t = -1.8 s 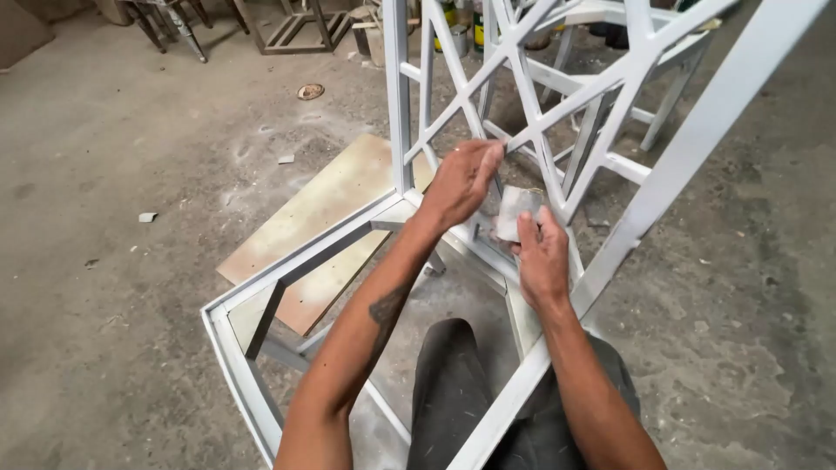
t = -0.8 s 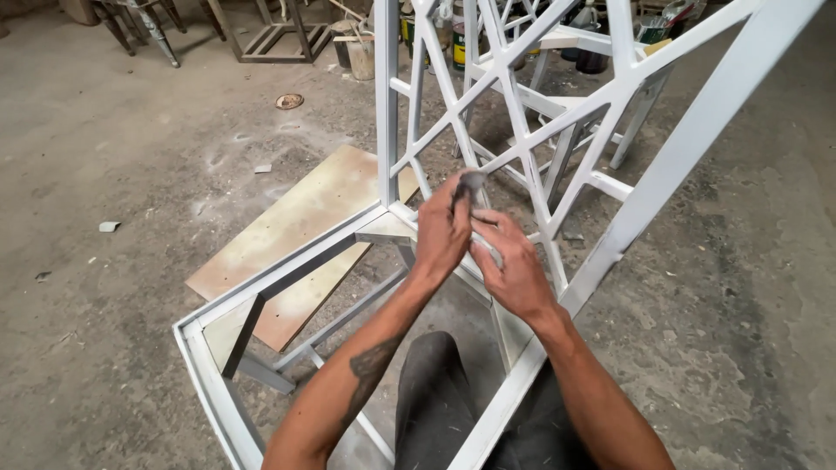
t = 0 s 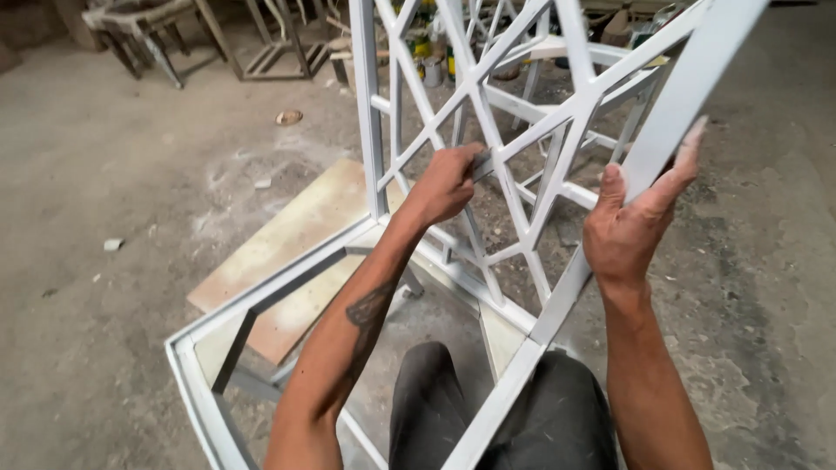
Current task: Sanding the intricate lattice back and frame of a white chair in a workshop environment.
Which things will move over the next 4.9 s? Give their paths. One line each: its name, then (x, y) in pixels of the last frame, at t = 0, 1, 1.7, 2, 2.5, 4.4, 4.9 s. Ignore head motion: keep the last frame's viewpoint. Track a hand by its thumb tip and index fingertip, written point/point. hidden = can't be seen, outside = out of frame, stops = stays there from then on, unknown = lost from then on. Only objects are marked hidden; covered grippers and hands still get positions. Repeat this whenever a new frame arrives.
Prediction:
white lattice-back chair: (452, 272) (460, 270) (442, 272) (433, 271) (429, 273) (420, 243) (419, 226)
small piece of sandpaper: (481, 163) (476, 165) (474, 190) (486, 190) (501, 174) (274, 358) (295, 399)
left hand: (456, 182)/(471, 181) (445, 186)/(479, 156) (472, 201)/(461, 165) (492, 201)/(478, 168) (505, 192)/(490, 154) (255, 360)/(271, 369) (283, 403)/(296, 423)
right hand: (619, 160)/(702, 130) (622, 160)/(709, 136) (617, 165)/(696, 138) (612, 163)/(690, 138) (617, 164)/(691, 147) unknown

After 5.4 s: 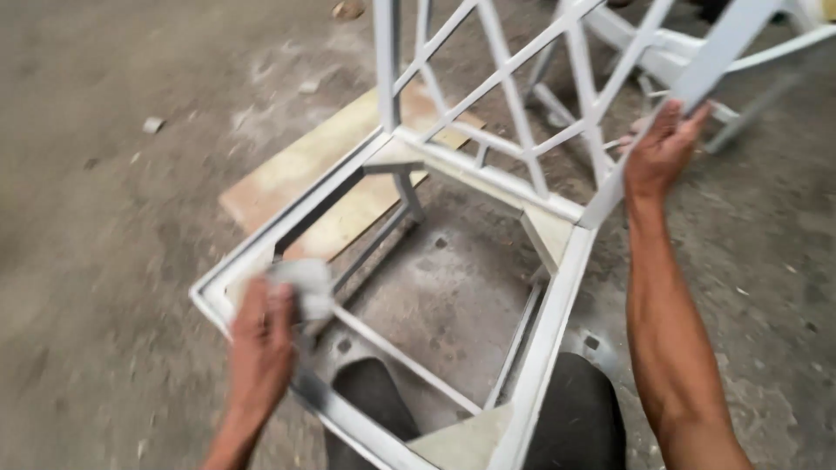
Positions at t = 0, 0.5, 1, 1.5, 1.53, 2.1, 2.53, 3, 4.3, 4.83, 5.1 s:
small piece of sandpaper: (303, 287) (450, 250) (466, 261) (530, 267) (539, 266) (552, 231) (565, 212) (556, 215) (591, 205) (597, 202) (610, 181)
left hand: (292, 288)/(306, 309) (440, 241)/(434, 257) (452, 257)/(448, 279) (524, 248)/(524, 243) (530, 250)/(528, 244) (555, 227)/(547, 192) (576, 209)/(579, 194) (558, 189)/(564, 195) (599, 203)/(597, 198) (607, 194)/(609, 185) (620, 176)/(621, 171)
right hand: (680, 104)/(705, 95) (634, 163)/(653, 152) (490, 257)/(498, 247) (535, 257)/(551, 255) (546, 259)/(560, 259) (569, 257)/(568, 253) (562, 241)/(578, 218) (557, 241)/(563, 216) outside outside outside

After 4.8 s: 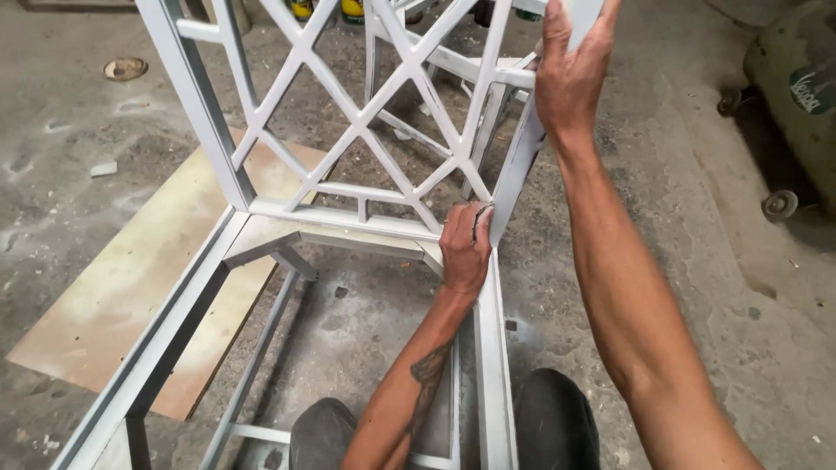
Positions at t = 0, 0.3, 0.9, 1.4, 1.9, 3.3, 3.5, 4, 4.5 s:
small piece of sandpaper: (483, 215) (488, 194) (497, 154) (499, 144) (500, 142) (529, 95) (522, 31) (528, 63) outside
left hand: (489, 206)/(488, 197) (495, 186)/(495, 182) (503, 160)/(499, 159) (508, 144)/(505, 142) (509, 135)/(509, 133) (544, 85)/(535, 99) (546, 21)/(538, 26) (545, 52)/(541, 52) outside
right hand: (558, 2)/outside (561, 5)/outside (560, 7)/outside (578, 12)/outside (586, 14)/outside (592, 1)/(558, 22) (589, 8)/(564, 6) (588, 8)/(560, 7) outside/(569, 2)

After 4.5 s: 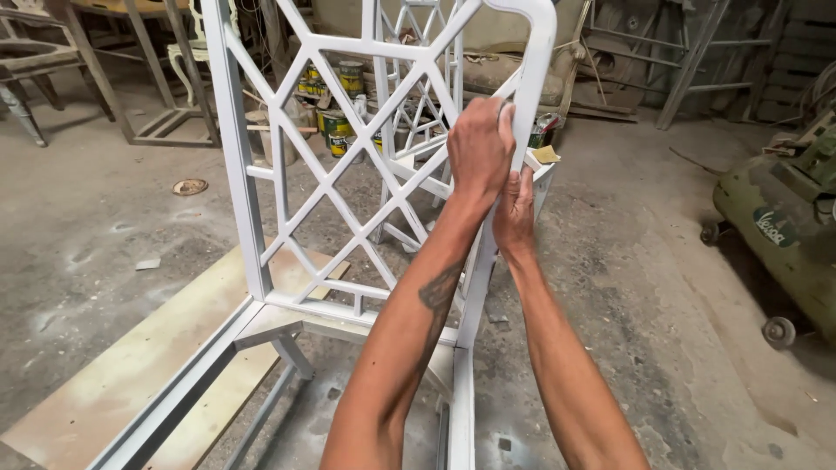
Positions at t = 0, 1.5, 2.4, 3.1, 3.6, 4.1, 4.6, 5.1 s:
small piece of sandpaper: (506, 108) (465, 362) (429, 392) (419, 405) (411, 402) (393, 418) hidden hidden
left hand: (510, 106)/(507, 120) (469, 349)/(467, 345) (414, 395)/(410, 394) (418, 419)/(413, 393) (409, 411)/(414, 395) (381, 414)/(386, 414) outside (326, 441)/(321, 455)
right hand: (512, 168)/(506, 168) (468, 382)/(474, 349) (440, 385)/(451, 374) (425, 395)/(434, 391) (417, 408)/(421, 406) (389, 429)/(400, 421) (462, 304)/(450, 297) (468, 294)/(458, 295)

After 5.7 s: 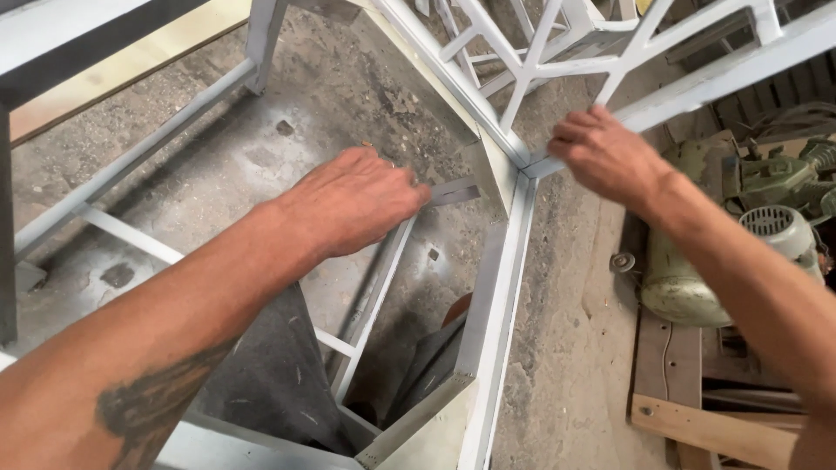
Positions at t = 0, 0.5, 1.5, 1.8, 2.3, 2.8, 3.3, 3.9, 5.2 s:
left hand: (376, 211)/(391, 212) (385, 197)/(383, 214) (370, 195)/(370, 203) (370, 192)/(371, 200) (368, 178)/(370, 198) (378, 169)/(371, 192) (386, 165)/(375, 190) (389, 175)/(377, 183) (411, 157)/(403, 158)
right hand: (566, 150)/(569, 159) (593, 143)/(574, 146) (541, 162)/(543, 169) (557, 155)/(558, 161) (541, 162)/(542, 169) (583, 147)/(585, 156) (569, 155)/(570, 160) (594, 144)/(592, 152) (656, 116)/(648, 118)

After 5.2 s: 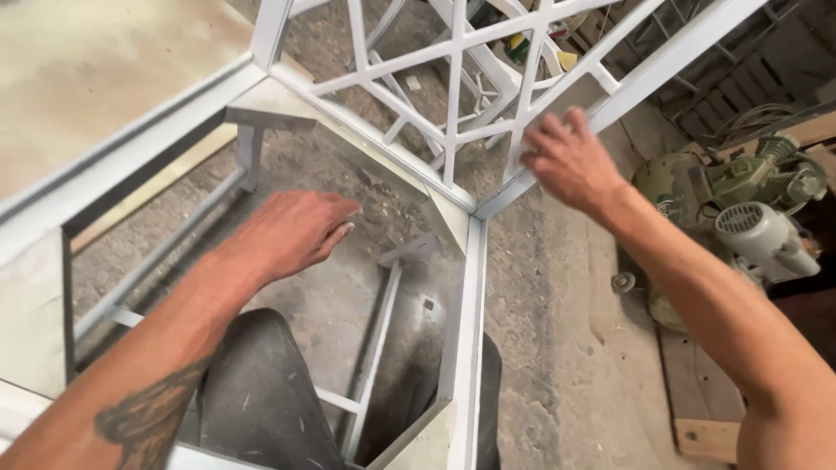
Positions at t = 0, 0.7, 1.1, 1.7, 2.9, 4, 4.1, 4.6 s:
white lattice-back chair: (381, 145) (381, 145) (381, 145) (406, 148) (413, 149) stops
small piece of sandpaper: hidden (459, 195) (475, 183) (537, 159) (571, 135) (634, 77) (657, 57) (690, 23)
left hand: (350, 222)/(348, 223) (464, 199)/(456, 194) (489, 192)/(476, 179) (548, 161)/(543, 154) (580, 135)/(578, 127) (654, 75)/(642, 74) (676, 56)/(664, 55) (714, 29)/(682, 39)
right hand: (548, 156)/(543, 158) (472, 239)/(477, 215) (557, 145)/(589, 152) (728, 2)/(749, 2) (740, 8)/(749, 3) (749, 25)/(730, 15) (746, 23)/(716, 21) (747, 28)/(711, 19)

